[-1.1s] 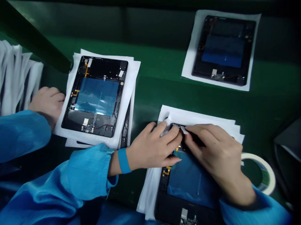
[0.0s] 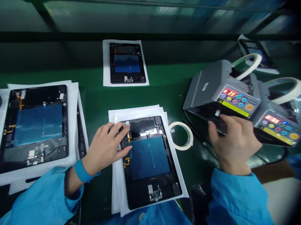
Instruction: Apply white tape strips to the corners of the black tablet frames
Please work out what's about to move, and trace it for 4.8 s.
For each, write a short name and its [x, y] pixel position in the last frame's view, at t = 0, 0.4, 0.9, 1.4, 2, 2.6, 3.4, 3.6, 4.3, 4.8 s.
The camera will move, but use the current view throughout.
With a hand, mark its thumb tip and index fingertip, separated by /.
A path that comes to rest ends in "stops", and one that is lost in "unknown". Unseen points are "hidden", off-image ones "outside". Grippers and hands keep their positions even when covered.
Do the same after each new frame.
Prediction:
white tape strip: [218, 113] [215, 122] [170, 132] [169, 137] [168, 137] [165, 140] [164, 141] [164, 140] [166, 130] [163, 128]
left hand: [129, 144]/[129, 127] [130, 144]/[129, 130] [160, 136]/[155, 137] [160, 134]/[157, 134] [161, 132]/[158, 133] stops
right hand: [212, 127]/[219, 114] [215, 127]/[215, 121] [171, 135]/[165, 131] [171, 136]/[165, 130] [169, 135]/[165, 129] [167, 138]/[163, 128] [166, 139]/[164, 130] [166, 139]/[164, 131] [169, 133]/[168, 125] [167, 131]/[165, 126]

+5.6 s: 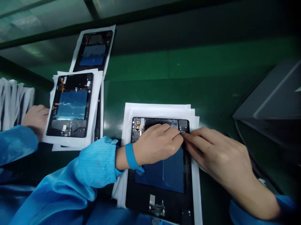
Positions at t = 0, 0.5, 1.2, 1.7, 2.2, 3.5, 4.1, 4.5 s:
black tablet frame on white sheet: [94, 52] [85, 48] [107, 31] [164, 110] [197, 147] [163, 171] stops
white tape strip: hidden hidden hidden hidden hidden [214, 180] [140, 127] [140, 126]
left hand: [178, 138]/[172, 142] [97, 55]/[95, 58] [111, 37]/[103, 32] [195, 153]/[186, 151] [127, 188]/[155, 187] [144, 168]/[140, 151] [145, 149]/[145, 131] [144, 148]/[145, 132]
right hand: [187, 138]/[184, 136] [185, 150]/[182, 137] [189, 147]/[188, 132] [189, 127]/[189, 133] unknown

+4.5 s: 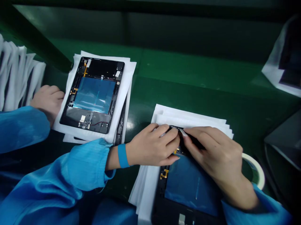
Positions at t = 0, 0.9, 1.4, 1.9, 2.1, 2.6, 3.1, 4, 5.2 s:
white tape strip: outside outside outside outside outside outside [244, 159] outside [252, 170]
left hand: [178, 156]/[178, 137] [175, 147]/[178, 133] [177, 143]/[183, 130] [175, 142]/[184, 131] [175, 142]/[184, 132] [174, 145]/[181, 133] [221, 172]/[207, 157] [250, 170]/[229, 168] [233, 163]/[222, 164]
right hand: [186, 138]/[183, 132] [184, 139]/[177, 132] outside outside outside outside [253, 172]/[240, 160] outside/[278, 175] [249, 171]/[243, 160]

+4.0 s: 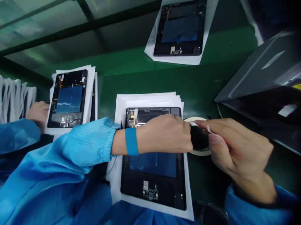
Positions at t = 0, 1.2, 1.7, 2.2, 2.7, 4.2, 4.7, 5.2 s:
white tape strip: [209, 129] [182, 131] [180, 131] [174, 133] [170, 138] [174, 124] stops
left hand: [182, 132]/[174, 135] [172, 130]/[168, 133] [173, 131]/[173, 131] [171, 128]/[167, 132] [169, 125]/[167, 129] [165, 131]/[165, 130] [164, 130]/[166, 130] [153, 117]/[154, 113]
right hand: [209, 135]/[196, 129] [185, 133]/[180, 125] [183, 133]/[177, 124] [177, 135]/[175, 123] [174, 140]/[173, 127] [181, 132]/[175, 125] [178, 132]/[175, 126] [172, 140]/[173, 124]

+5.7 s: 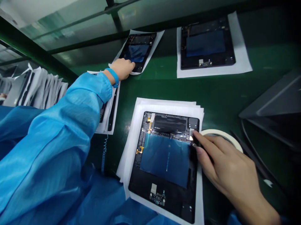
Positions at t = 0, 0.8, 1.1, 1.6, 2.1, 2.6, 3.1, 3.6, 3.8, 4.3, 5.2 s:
black tablet frame on white sheet: [138, 52] [159, 148] [159, 149] [159, 155] stops
white tape strip: hidden outside outside [291, 134] [230, 131] [189, 130] [190, 133] [190, 133] [188, 132] [184, 135] [181, 138]
left hand: [132, 73]/[132, 70] [161, 208]/[161, 204] [159, 206]/[159, 199] [152, 199]/[148, 191] [185, 133]/[181, 133] [175, 130]/[171, 131] [184, 129]/[179, 132] [185, 129]/[181, 132] [185, 129]/[180, 132] [184, 129]/[178, 132] [180, 125]/[177, 128]
right hand: [197, 148]/[192, 132] [223, 141]/[216, 135] [289, 145]/outside [289, 142]/[289, 139] [193, 130]/[186, 127] [194, 134]/[187, 127] [194, 135]/[189, 126] [194, 135]/[188, 125] [191, 134]/[187, 124] [188, 135]/[186, 126] [186, 137]/[184, 127]

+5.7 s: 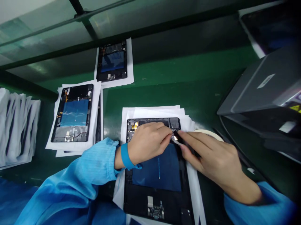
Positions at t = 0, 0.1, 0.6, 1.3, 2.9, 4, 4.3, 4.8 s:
white tape strip: [177, 142] [177, 136] [175, 131] [173, 132] [172, 135] stops
white tape strip: [287, 127] [287, 127] hidden hidden [177, 159] [136, 127] stops
left hand: [171, 134]/[169, 137] [171, 134]/[168, 137] [170, 135]/[168, 138] [170, 134]/[168, 137] [136, 143]/[136, 129] [134, 140]/[136, 132] [110, 146]/[113, 137] [77, 86]/[72, 80]
right hand: [182, 144]/[177, 133] [183, 139]/[178, 130] [180, 135]/[178, 130] [176, 135]/[177, 132] [171, 157]/[167, 150] [138, 130]/[137, 127] [133, 131]/[136, 128] [141, 144]/[135, 136]

